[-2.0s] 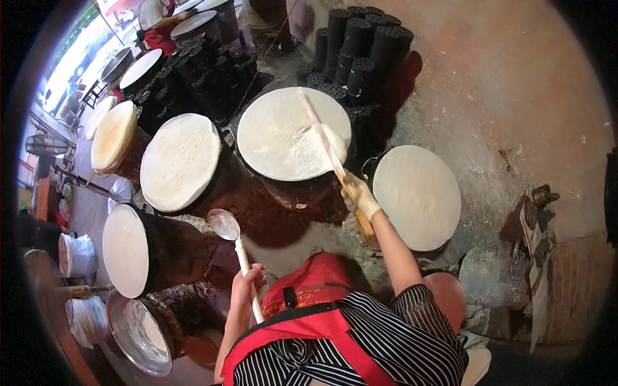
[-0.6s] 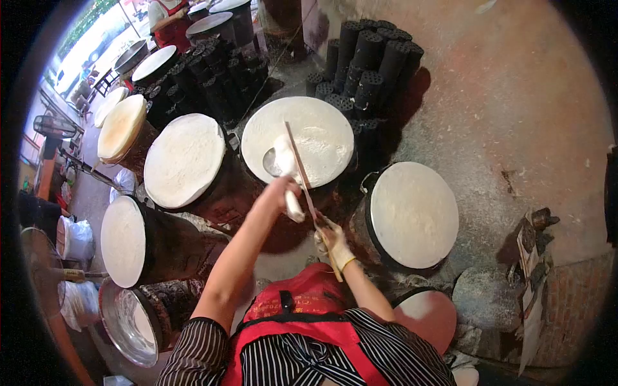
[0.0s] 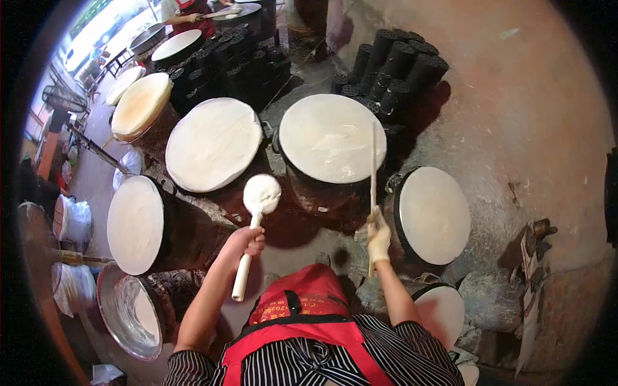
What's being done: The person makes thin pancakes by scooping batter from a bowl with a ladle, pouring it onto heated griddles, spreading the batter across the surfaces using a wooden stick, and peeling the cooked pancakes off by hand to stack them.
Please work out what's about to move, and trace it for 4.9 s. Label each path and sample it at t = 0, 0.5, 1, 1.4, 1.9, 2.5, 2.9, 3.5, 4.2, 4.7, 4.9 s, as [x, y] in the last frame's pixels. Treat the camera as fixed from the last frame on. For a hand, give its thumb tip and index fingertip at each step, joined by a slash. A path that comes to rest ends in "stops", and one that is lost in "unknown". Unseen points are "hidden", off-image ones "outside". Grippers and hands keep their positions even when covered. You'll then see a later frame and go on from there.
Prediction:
metal ladle with white handle: [254, 224] [160, 276] [137, 251] [115, 233] [82, 203] [99, 166] [192, 113] [206, 98] [154, 177] [156, 197] [160, 202]
long flat wooden stick: [374, 193] [181, 190] [156, 157] [131, 35] [162, 68] [159, 85] [231, 100] [248, 130] [203, 146] [202, 151] [231, 133]
large thin round pancake: [213, 145] [213, 145] [205, 145] [155, 90] [146, 105] stops
left hand: [260, 228]/[258, 232] [167, 278]/[166, 284] [138, 256]/[143, 252] [113, 234]/[118, 230] [83, 205]/[86, 203] [99, 170]/[103, 169] [189, 125]/[185, 121] [202, 112]/[202, 109] [158, 176]/[160, 180] [159, 197]/[166, 200] [169, 205]/[169, 210]
right hand: [372, 219]/[368, 211] [230, 207]/[227, 192] [190, 127]/[187, 125] [128, 49]/[132, 48] [156, 86]/[160, 87] [169, 94]/[165, 102] [269, 126]/[261, 110] [254, 152]/[254, 141] [211, 153]/[211, 149] [210, 158]/[209, 159] [235, 149]/[233, 142]

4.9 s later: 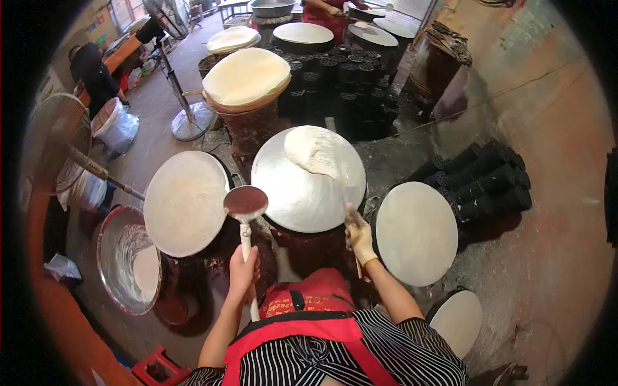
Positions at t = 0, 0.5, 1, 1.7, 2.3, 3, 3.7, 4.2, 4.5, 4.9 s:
metal ladle with white handle: [246, 237] [255, 283] [262, 300] [237, 286] [169, 322] [175, 321] [215, 311] [253, 300] [262, 299] [264, 298]
long flat wooden stick: [348, 198] [338, 199] [334, 182] [345, 229] [239, 190] [291, 238] [278, 243] [313, 246] [343, 241] [363, 213]
left hand: [257, 248]/[254, 252] [268, 287]/[266, 289] [275, 305]/[275, 308] [247, 296]/[247, 299] [179, 330]/[180, 332] [185, 330]/[184, 332] [225, 323]/[224, 324] [265, 311]/[263, 313] [274, 309]/[273, 310] [276, 307]/[274, 309]
right hand: [345, 219]/[345, 207] [363, 212]/[359, 205] [364, 192]/[356, 187] [346, 240]/[345, 229] [235, 207]/[237, 201] [283, 250]/[279, 244] [294, 263]/[292, 253] [327, 267]/[319, 262] [350, 254]/[341, 252] [365, 223]/[356, 228]

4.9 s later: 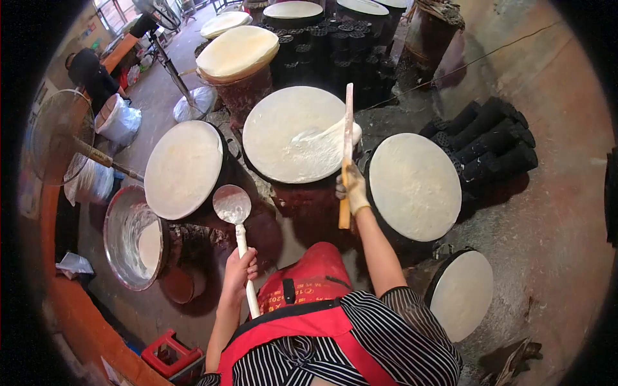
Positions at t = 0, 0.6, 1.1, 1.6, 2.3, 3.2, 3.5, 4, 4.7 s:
metal ladle with white handle: [241, 239] [230, 232] [237, 210] [264, 167] [208, 259] [128, 275] [119, 244] [116, 209] [110, 246]
long flat wooden stick: [348, 154] [345, 170] [312, 181] [300, 185] [273, 199] [131, 206] [140, 49] [278, 19] [132, 132]
large thin round pancake: [183, 170] [183, 170] [183, 170] [183, 170] [183, 170] [184, 167] [180, 88] [244, 47] [246, 46]
left hand: [254, 249]/[252, 251] [238, 239]/[237, 241] [244, 218]/[241, 221] [272, 169]/[273, 170] [211, 258]/[213, 260] [131, 275]/[132, 276] [120, 244]/[122, 245] [114, 211]/[118, 208] [110, 246]/[111, 247]
right hand: [351, 164]/[343, 172] [334, 189]/[335, 180] [323, 210]/[326, 198] [313, 214]/[314, 205] [306, 238]/[307, 223] [153, 192]/[154, 187] [144, 57]/[147, 58] [264, 33]/[265, 38] [135, 124]/[143, 124]

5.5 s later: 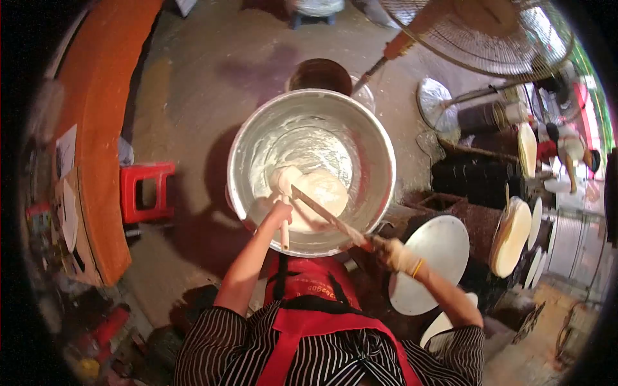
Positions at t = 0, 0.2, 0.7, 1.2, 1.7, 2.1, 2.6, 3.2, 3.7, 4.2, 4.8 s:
metal ladle with white handle: [285, 205] [311, 215] [305, 192] [336, 240] outside [294, 266] [464, 324] [456, 317] [441, 316] [307, 242] [311, 272]
long flat wooden stick: [338, 224] [359, 252] [358, 243] [361, 291] [421, 295] [379, 278] [451, 336] [430, 330] [421, 329] [430, 310] [430, 314]
left hand: [290, 208]/[290, 208] [314, 222]/[307, 220] [304, 192]/[303, 182] [341, 247]/[342, 240] outside [299, 274]/[289, 274] [461, 330]/[461, 321] [453, 322]/[453, 317] [432, 322]/[428, 322] [309, 249]/[306, 250] [320, 281]/[316, 282]
right hand: [376, 251]/[369, 241] [383, 300]/[382, 285] [368, 277]/[367, 264] [366, 329]/[374, 312] [418, 335]/[422, 333] [385, 329]/[392, 320] [407, 367]/[426, 364] [402, 345]/[414, 342] [407, 335]/[412, 330] [420, 321]/[428, 312] [421, 327]/[428, 316]

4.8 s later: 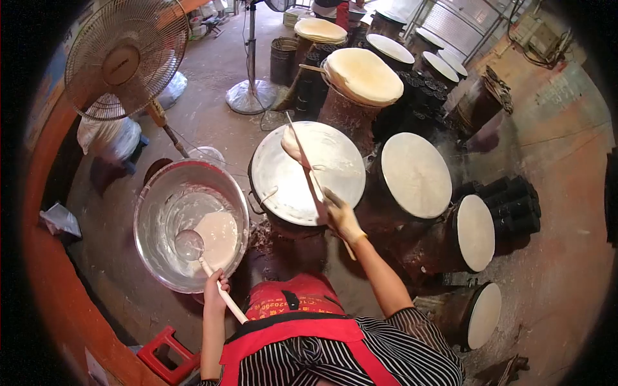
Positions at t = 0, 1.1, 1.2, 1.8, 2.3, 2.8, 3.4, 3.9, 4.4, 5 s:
metal ladle with white handle: [206, 267] [261, 306] [261, 310] [230, 276] [183, 312] [183, 312] [213, 304] [258, 294] [285, 278] [312, 235]
long flat wooden stick: [317, 188] [333, 176] [336, 161] [340, 223] [251, 161] [294, 231] [321, 226] [360, 207] [352, 232] [375, 224]
left hand: [220, 268]/[220, 271] [276, 302]/[277, 305] [277, 307]/[279, 310] [242, 280]/[243, 281] [196, 318]/[196, 317] [195, 316]/[195, 315] [226, 310]/[228, 309] [271, 299]/[273, 299] [292, 285]/[294, 287] [318, 238]/[318, 242]
right hand: [327, 204]/[324, 192] [361, 182]/[352, 176] [352, 170]/[345, 164] [370, 251]/[363, 244] [236, 201]/[243, 190] [295, 238]/[288, 238] [323, 236]/[317, 230] [367, 223]/[362, 217] [354, 241]/[353, 231] [378, 243]/[377, 233]

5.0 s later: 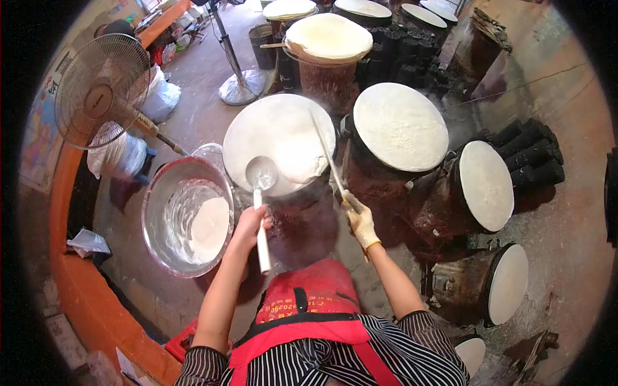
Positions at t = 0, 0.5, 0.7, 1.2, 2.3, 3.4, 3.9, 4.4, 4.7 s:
metal ladle with white handle: [259, 203] [231, 218] [208, 231] [221, 255] [502, 351] outside outside outside outside
long flat wooden stick: [339, 183] [338, 176] [279, 230] [298, 258] [470, 354] outside outside outside outside
large thin round pancake: [469, 355] [469, 355] [469, 355] [469, 355] [456, 373] outside stops
left hand: [266, 205]/[266, 209] [229, 219]/[237, 224] [215, 229]/[216, 235] [225, 261]/[222, 262] [503, 348]/[499, 353] outside outside outside outside
right hand: [344, 204]/[344, 193] [342, 208]/[343, 196] [303, 269]/[302, 257] [299, 286]/[308, 273] [448, 378]/[455, 378] outside outside outside outside

